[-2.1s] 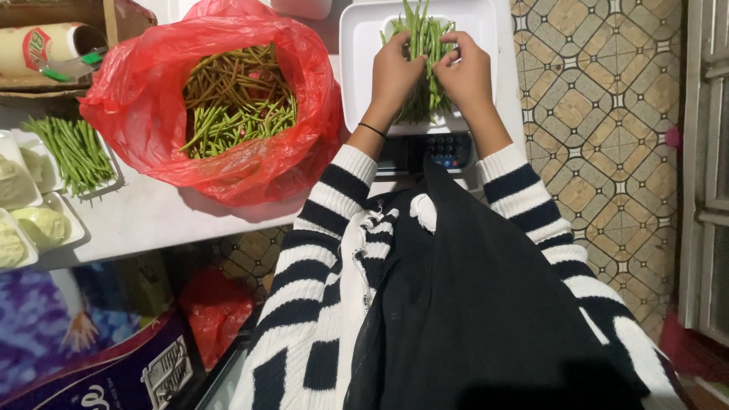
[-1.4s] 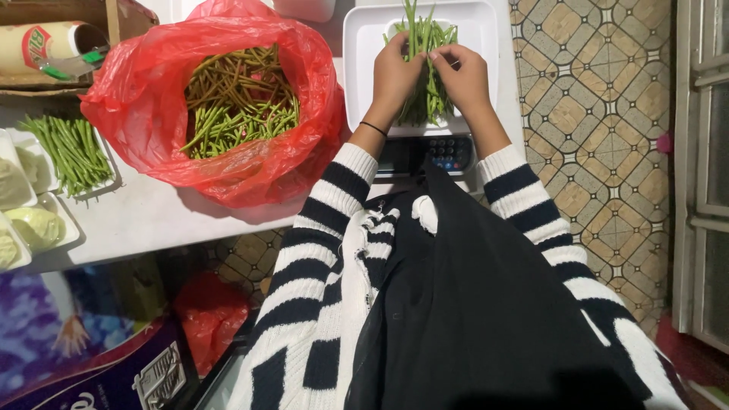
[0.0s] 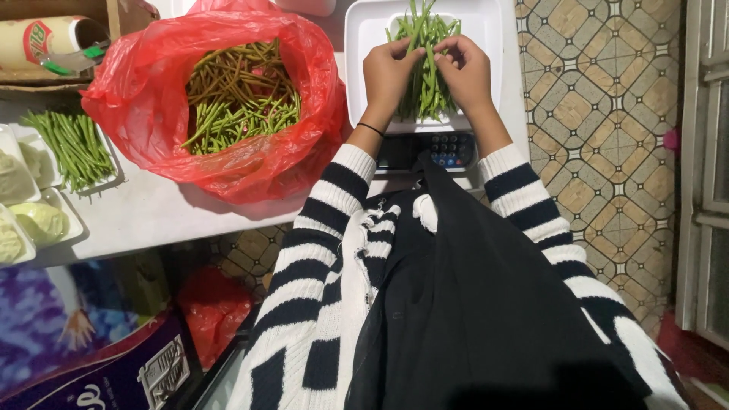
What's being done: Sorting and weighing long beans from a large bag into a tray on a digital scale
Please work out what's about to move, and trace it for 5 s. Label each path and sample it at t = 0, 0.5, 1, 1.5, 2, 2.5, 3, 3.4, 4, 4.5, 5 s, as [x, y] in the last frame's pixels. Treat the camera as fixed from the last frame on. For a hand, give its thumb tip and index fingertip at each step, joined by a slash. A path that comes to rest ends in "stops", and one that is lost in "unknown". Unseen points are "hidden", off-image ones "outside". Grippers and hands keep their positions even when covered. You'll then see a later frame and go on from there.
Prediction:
left hand: [424, 49]/[411, 37] [417, 46]/[406, 39] [409, 45]/[403, 41] [391, 37]/[400, 33] [397, 44]/[394, 33] [405, 52]/[396, 39] [399, 57]/[394, 40] stops
right hand: [438, 56]/[435, 53] [441, 58]/[437, 56] [412, 75]/[421, 67] [426, 64]/[426, 66] [442, 65]/[445, 70] [450, 54]/[450, 37] [454, 56]/[453, 37] [452, 58]/[450, 37] [458, 62]/[461, 37] [462, 64]/[470, 35] [458, 68]/[463, 37]

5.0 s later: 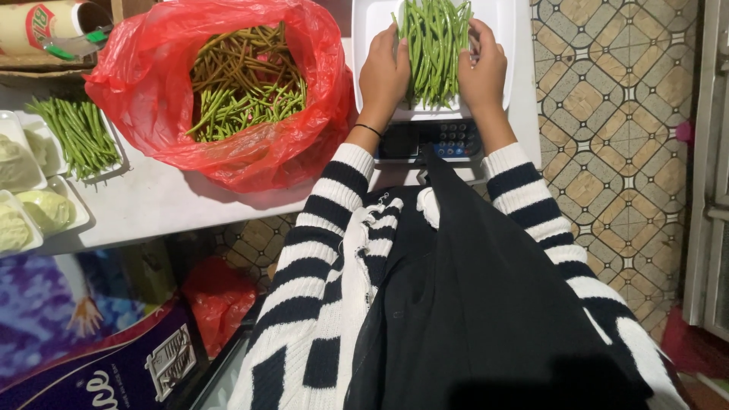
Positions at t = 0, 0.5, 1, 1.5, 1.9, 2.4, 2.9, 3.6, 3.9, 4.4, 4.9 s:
left hand: [403, 40]/[395, 24] [404, 41]/[395, 23] [401, 40]/[394, 24] [399, 40]/[394, 27] [404, 41]/[399, 28] [422, 42]/[424, 36] [429, 45]/[428, 30] [430, 46]/[427, 31] [432, 52]/[432, 37] [437, 58]/[434, 38] [430, 53]/[431, 40]
right hand: [464, 50]/[470, 18] [473, 53]/[476, 18] [475, 50]/[478, 18] [474, 49]/[476, 17] [453, 43]/[452, 44] [445, 52]/[449, 67] [447, 69]/[450, 84] [452, 56]/[456, 45] [451, 56]/[448, 38] [453, 57]/[449, 38] [441, 64]/[443, 37]

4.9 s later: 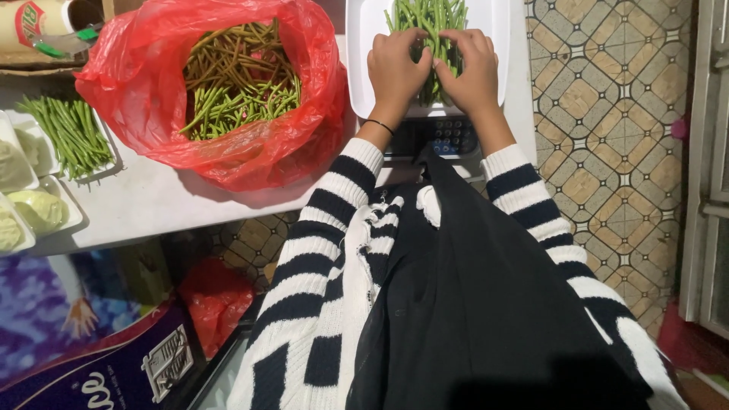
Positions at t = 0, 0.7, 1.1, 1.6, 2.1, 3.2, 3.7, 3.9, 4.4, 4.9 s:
left hand: [426, 50]/[426, 36] [415, 43]/[412, 23] [416, 45]/[413, 16] [415, 43]/[414, 17] [416, 41]/[413, 14] [415, 41]/[414, 18] [418, 43]/[415, 18] [419, 43]/[416, 20] [415, 43]/[414, 21] [413, 42]/[414, 20]
right hand: [437, 60]/[438, 33] [444, 51]/[447, 27] [438, 53]/[446, 20] [440, 53]/[448, 20] stops

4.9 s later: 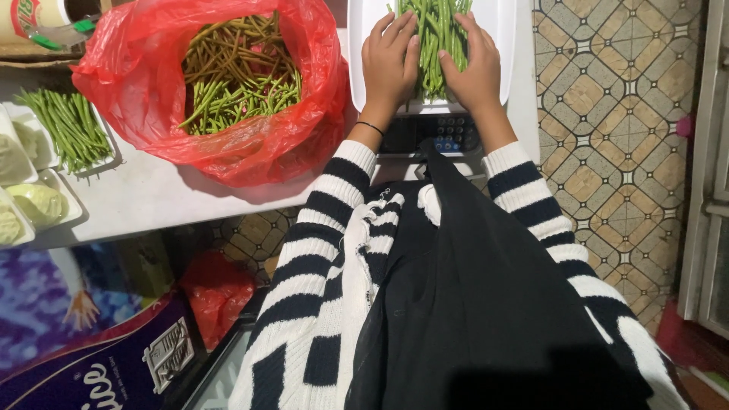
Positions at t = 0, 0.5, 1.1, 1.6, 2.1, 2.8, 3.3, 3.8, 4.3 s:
single long bean: hidden hidden hidden hidden hidden [247, 60] [262, 70] [235, 50] hidden
single long bean: hidden hidden hidden hidden hidden hidden [233, 66] [225, 105] hidden
left hand: [415, 40]/[416, 17] [393, 34]/[394, 6] [252, 86]/[233, 65] [260, 110]/[254, 98] [235, 98]/[231, 87] [244, 64]/[230, 41] [226, 80]/[227, 72] [221, 121]/[216, 106] [181, 130]/[180, 119]
right hand: [443, 52]/[455, 14] [449, 48]/[460, 11] [341, 67]/[337, 40] [272, 108]/[257, 88] [288, 109]/[281, 84] [251, 52]/[246, 47] [271, 64]/[268, 52] [233, 75]/[226, 68] [248, 51]/[256, 42]

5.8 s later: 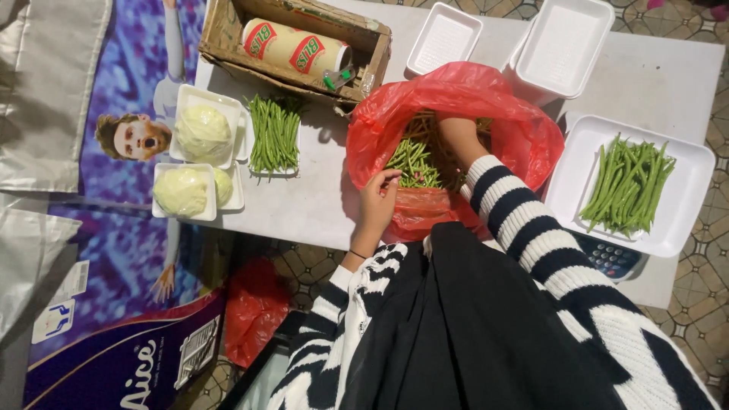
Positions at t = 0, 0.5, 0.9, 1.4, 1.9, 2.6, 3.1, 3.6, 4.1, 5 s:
pile of green long beans: [627, 186] [627, 186] [627, 186] [627, 186] [627, 186] [627, 186] [627, 186] [636, 189] [637, 192] [643, 195]
small handful of green beans: hidden hidden [445, 135] [503, 171] [596, 209] [641, 179] [651, 180] [647, 184] [644, 187] hidden
left hand: [396, 180]/[402, 171] [396, 181]/[402, 172] [402, 180]/[409, 173] [488, 191]/[487, 184] [573, 238]/[568, 242] [631, 190]/[623, 181] [637, 189]/[632, 177] [636, 193]/[630, 182] [635, 193]/[627, 184] [614, 181]/[613, 162]
right hand: [435, 122]/[436, 117] [436, 116]/[436, 111] [454, 149]/[450, 129] [496, 169]/[494, 156] [585, 211]/[585, 192] [621, 186]/[631, 189] [644, 194]/[652, 178] [654, 191]/[669, 171] [651, 199]/[663, 178] [680, 196]/[700, 179]

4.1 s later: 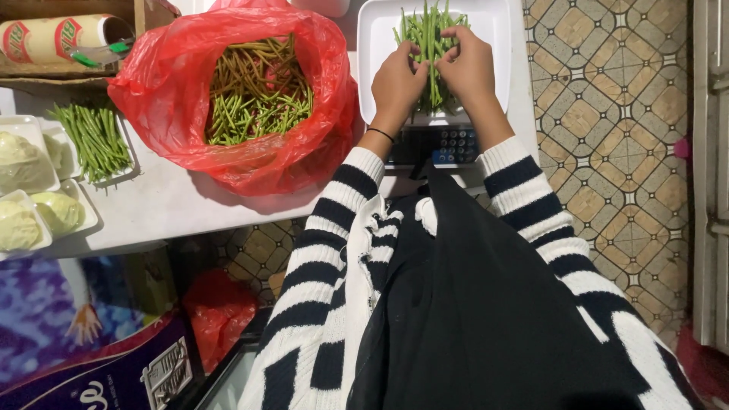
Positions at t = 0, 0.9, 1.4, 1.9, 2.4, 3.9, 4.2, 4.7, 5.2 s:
left hand: [425, 62]/[419, 56] [383, 54]/[379, 35] [284, 89]/[285, 78] [219, 121]/[218, 112] [206, 126]/[206, 118] [241, 120]/[243, 111] [240, 118]/[242, 109] [245, 133]/[234, 116] [247, 135]/[247, 129]
right hand: [441, 61]/[441, 35] [460, 48]/[472, 22] [410, 88]/[428, 22] [412, 136]/[401, 95] [423, 130]/[408, 111] [420, 124]/[404, 109] [420, 125]/[402, 109] [353, 130]/[339, 119] [292, 142]/[294, 129]

